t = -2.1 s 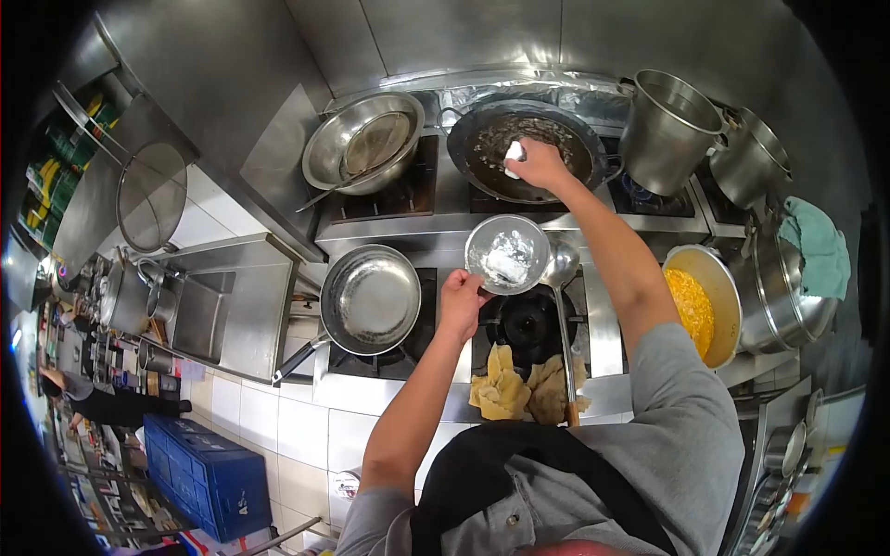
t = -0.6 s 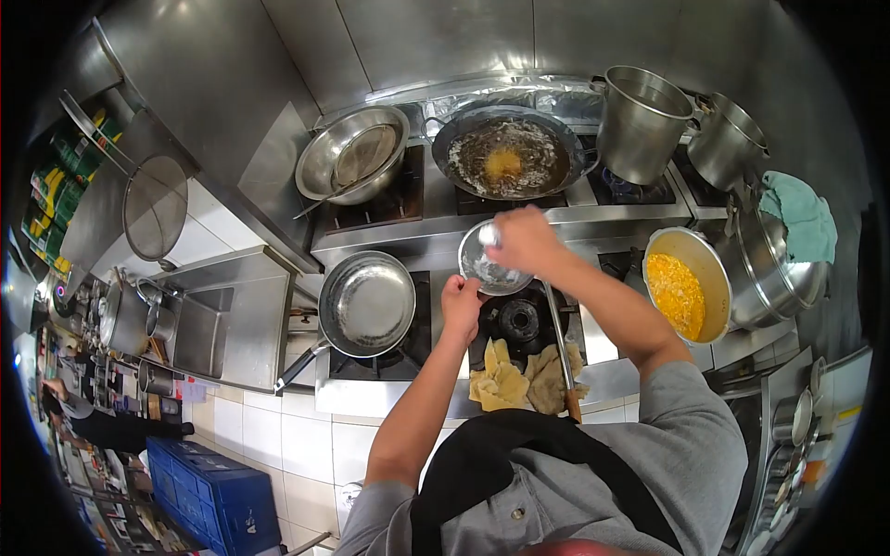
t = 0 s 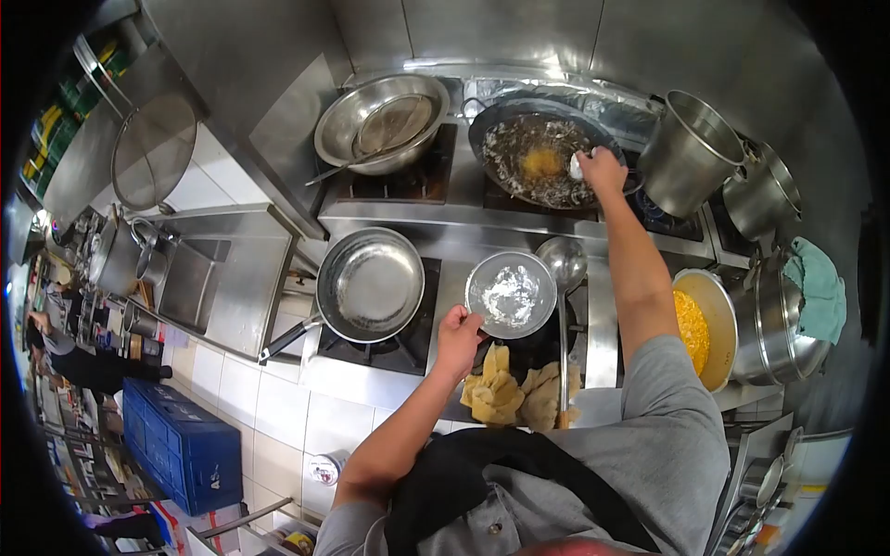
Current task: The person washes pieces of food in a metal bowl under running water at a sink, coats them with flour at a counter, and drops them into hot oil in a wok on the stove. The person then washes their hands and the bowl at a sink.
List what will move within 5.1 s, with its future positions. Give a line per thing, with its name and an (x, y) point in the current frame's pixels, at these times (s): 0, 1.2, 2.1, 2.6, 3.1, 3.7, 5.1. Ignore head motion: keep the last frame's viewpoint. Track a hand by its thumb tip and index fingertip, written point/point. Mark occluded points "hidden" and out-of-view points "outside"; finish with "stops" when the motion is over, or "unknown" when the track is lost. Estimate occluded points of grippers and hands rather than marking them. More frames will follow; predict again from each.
small steel mixing bowl: (510, 295) (176, 401) (167, 287) (174, 276) (165, 273) (165, 272) (251, 516)
left hand: (480, 316)/(473, 320) (170, 420)/(170, 423) (160, 295)/(163, 301) (165, 286)/(169, 289) (156, 267)/(157, 267) (159, 277)/(159, 274) (248, 520)/(256, 525)
right hand: (579, 154)/(594, 155) (160, 276)/(162, 276) (166, 269)/(169, 271) (178, 277)/(182, 279) (168, 268)/(170, 269) (161, 240)/(164, 238) (172, 392)/(174, 392)

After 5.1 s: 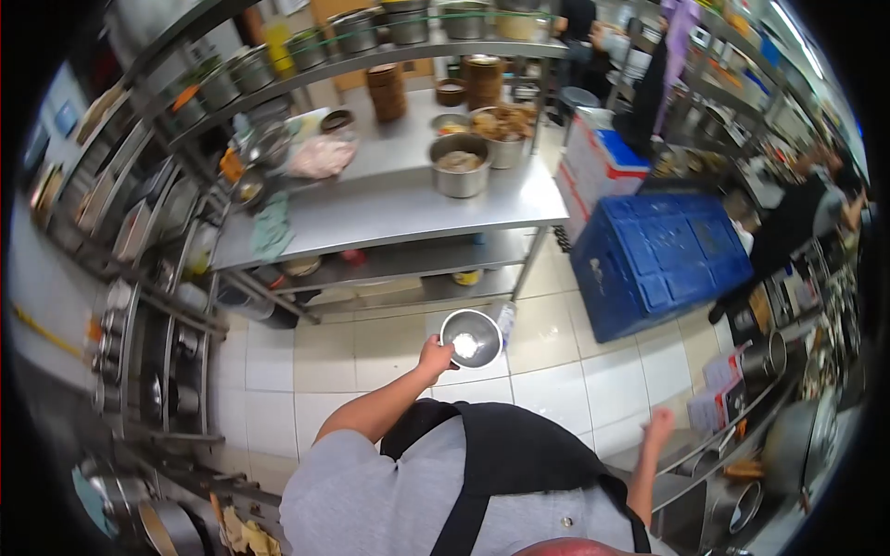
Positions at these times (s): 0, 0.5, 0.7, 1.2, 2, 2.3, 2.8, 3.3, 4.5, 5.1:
small steel mixing bowl: (470, 339) (388, 291) (381, 228) (370, 188) stops
green cleaning cloth: (271, 227) (271, 227) (271, 227) (271, 227) (271, 227) (271, 227) (271, 227) hidden (281, 221) (393, 224)
stack of bamboo steamers: (387, 92) (387, 92) (387, 92) (387, 92) (387, 92) (387, 92) (456, 102) (463, 102) hidden (470, 86)
left hand: (457, 347)/(452, 338) (338, 315)/(355, 316) (328, 303)/(336, 303) (291, 230)/(289, 225) (360, 89)/(360, 86) (374, 86)/(374, 85) (429, 93)/(432, 95) (447, 80)/(450, 87) (295, 212)/(290, 207) (410, 228)/(406, 218)
right hand: (655, 410)/(653, 410) (404, 290)/(398, 280) (394, 229)/(394, 224) (397, 205)/(399, 214) (423, 198)/(422, 202) (420, 201)/(420, 205) (415, 200)/(418, 205) (410, 202)/(412, 208) (365, 248)/(368, 252) (494, 423)/(493, 430)

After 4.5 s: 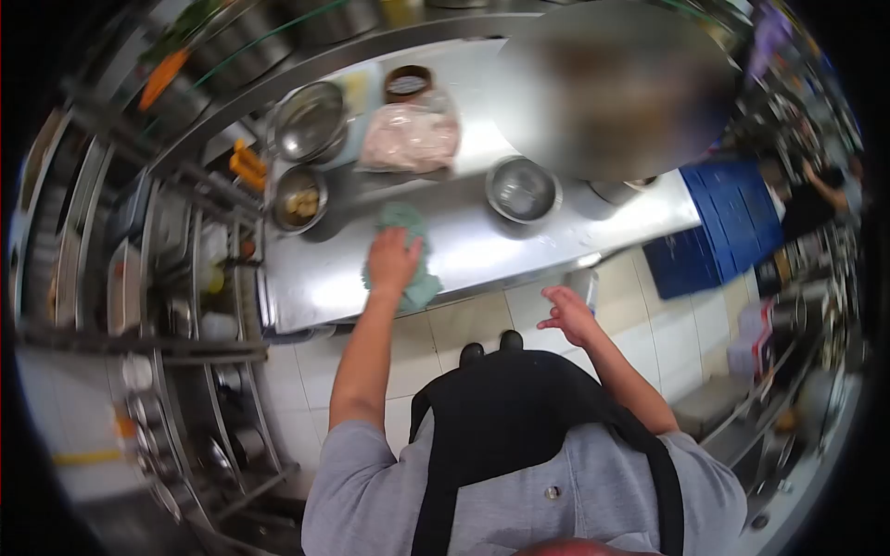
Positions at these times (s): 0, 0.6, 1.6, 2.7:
green cleaning cloth: (402, 259) (579, 254) hidden (397, 363)
left hand: (417, 240)/(403, 231) (595, 256)/(586, 241) unknown
right hand: (554, 290)/(548, 290) (638, 415)/(634, 420) unknown

